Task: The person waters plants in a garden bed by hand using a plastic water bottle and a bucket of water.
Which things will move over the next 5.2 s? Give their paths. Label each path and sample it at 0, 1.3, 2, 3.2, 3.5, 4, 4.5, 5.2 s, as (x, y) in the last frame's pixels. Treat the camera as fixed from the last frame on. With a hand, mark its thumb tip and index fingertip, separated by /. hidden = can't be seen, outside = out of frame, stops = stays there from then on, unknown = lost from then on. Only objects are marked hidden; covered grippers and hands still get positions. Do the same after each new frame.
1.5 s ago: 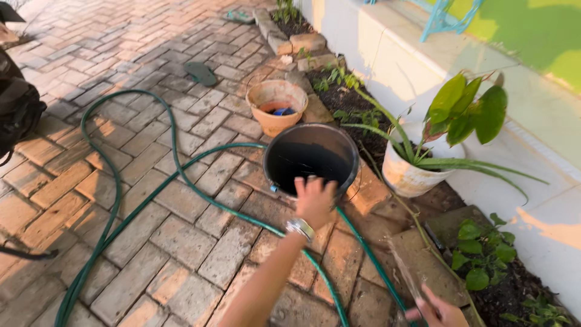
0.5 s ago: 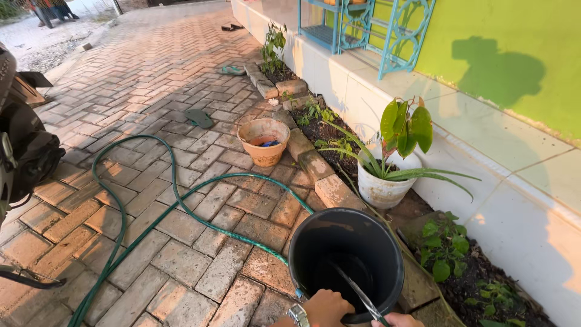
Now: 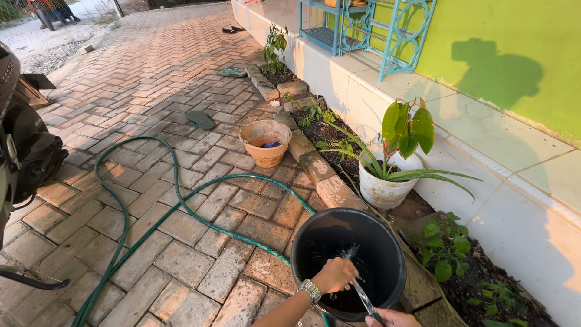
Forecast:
green garden hose: (377, 317) (374, 304) (384, 319) (368, 310) (369, 311) (368, 304) (378, 307) (374, 301)
left hand: (352, 275)/(354, 279) (297, 259)/(279, 228) (310, 281)/(291, 245) (304, 276)/(282, 241) stops
right hand: (368, 314)/(368, 310) (370, 309)/(369, 295) (371, 311)/(371, 298) (364, 312)/(366, 297) (364, 312)/(368, 298) (361, 308)/(362, 299) (370, 307)/(371, 299) (366, 302)/(370, 293)

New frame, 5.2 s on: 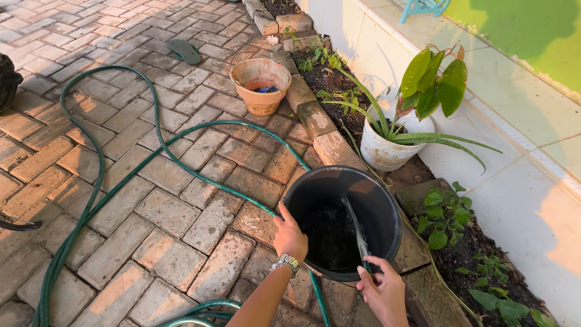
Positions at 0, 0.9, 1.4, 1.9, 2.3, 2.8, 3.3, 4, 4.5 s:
green garden hose: (368, 267) (369, 264) (371, 264) (368, 264) (370, 259) (389, 244) (399, 235) (413, 215) (404, 189)
right hand: (360, 268)/(364, 258) (365, 273)/(367, 254) (367, 268)/(370, 259) (363, 266)/(367, 253) (367, 260)/(367, 250) (381, 226)/(380, 221) (397, 233)/(397, 227) (407, 215)/(402, 209) (398, 188)/(394, 181)

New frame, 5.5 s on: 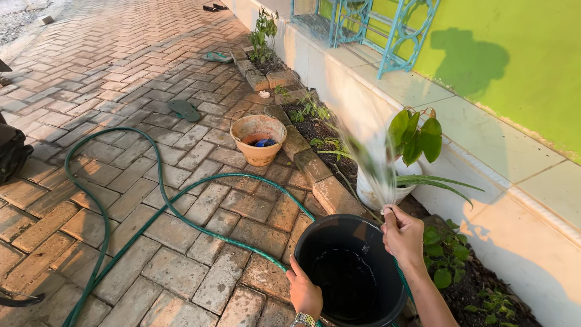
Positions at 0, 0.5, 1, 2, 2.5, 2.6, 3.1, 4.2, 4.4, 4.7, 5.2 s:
green garden hose: (390, 213) (382, 199) (385, 191) (378, 199) (379, 202) (378, 202) (375, 204) (390, 203) (397, 218) (405, 236) (418, 250)
right hand: (386, 211)/(379, 205) (376, 199)/(375, 194) (378, 190)/(381, 184) (373, 198)/(377, 192) (374, 201)/(377, 196) (372, 202)/(375, 197) (370, 204)/(373, 199) (385, 204)/(386, 199) (391, 216)/(390, 213) (402, 235)/(402, 230) (415, 249)/(418, 242)

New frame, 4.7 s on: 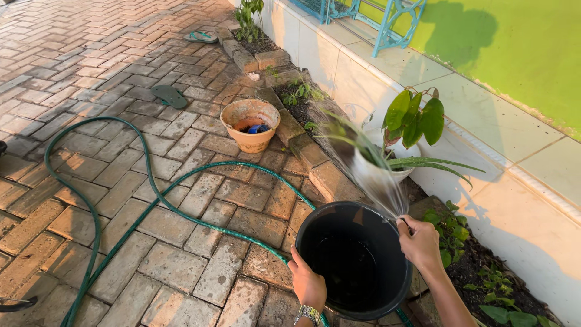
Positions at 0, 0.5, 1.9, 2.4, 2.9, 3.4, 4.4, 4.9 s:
green garden hose: (404, 223) (417, 235) (458, 259) (469, 271) (444, 252) (428, 234) (404, 185) (403, 190)
right hand: (401, 221)/(400, 216) (415, 235)/(416, 228) (451, 259)/(451, 253) (462, 270)/(462, 265) (439, 251)/(442, 245) (422, 234)/(425, 228) (399, 185)/(401, 179) (397, 190)/(398, 186)

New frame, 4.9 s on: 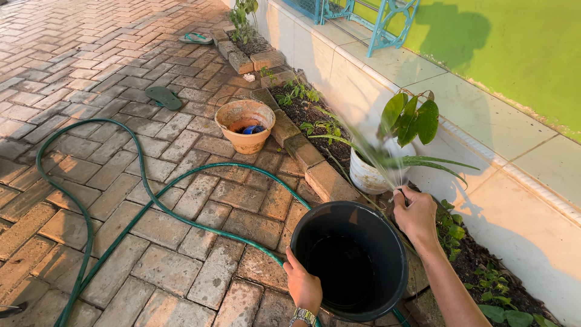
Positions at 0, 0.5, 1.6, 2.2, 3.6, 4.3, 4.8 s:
green garden hose: (401, 193) (401, 189) (430, 249) (444, 260) outside outside outside
left hand: (309, 280)/(284, 248) (309, 282)/(285, 249) (311, 282)/(287, 251) (311, 280)/(288, 249) (310, 281)/(292, 250) (338, 280)/(337, 253) outside
right hand: (396, 193)/(396, 189) (397, 190)/(398, 182) (428, 248)/(430, 243) (442, 259)/(441, 257) outside outside outside

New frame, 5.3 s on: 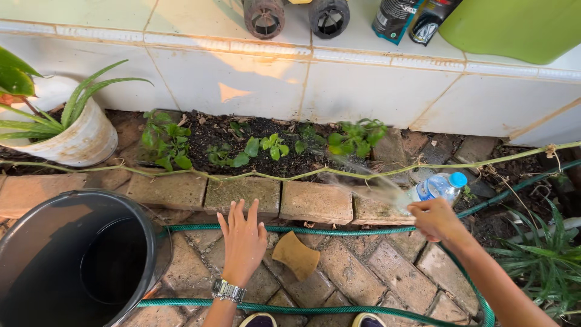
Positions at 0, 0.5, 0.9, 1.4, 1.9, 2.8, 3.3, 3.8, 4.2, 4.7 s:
green garden hose: (413, 209) (431, 199) (388, 197) (399, 199) (399, 204) (368, 189) (341, 177) (311, 167) (302, 173) (333, 175)
left hand: (260, 224)/(254, 200) (269, 230)/(263, 206) (265, 232)/(258, 209) (260, 238)/(254, 214) (260, 241)/(254, 218) (252, 244)/(245, 221) (231, 248)/(221, 224) (187, 246)/(177, 225) (165, 246)/(139, 223) (169, 240)/(142, 221)
right hand: (411, 209)/(406, 209) (428, 199)/(424, 199) (385, 199)/(382, 198) (394, 199)/(390, 200) (394, 205)/(390, 204) (367, 193)/(363, 187) (339, 178)/(335, 174) (308, 170)/(305, 167) (300, 175)/(297, 173) (328, 179)/(326, 176)

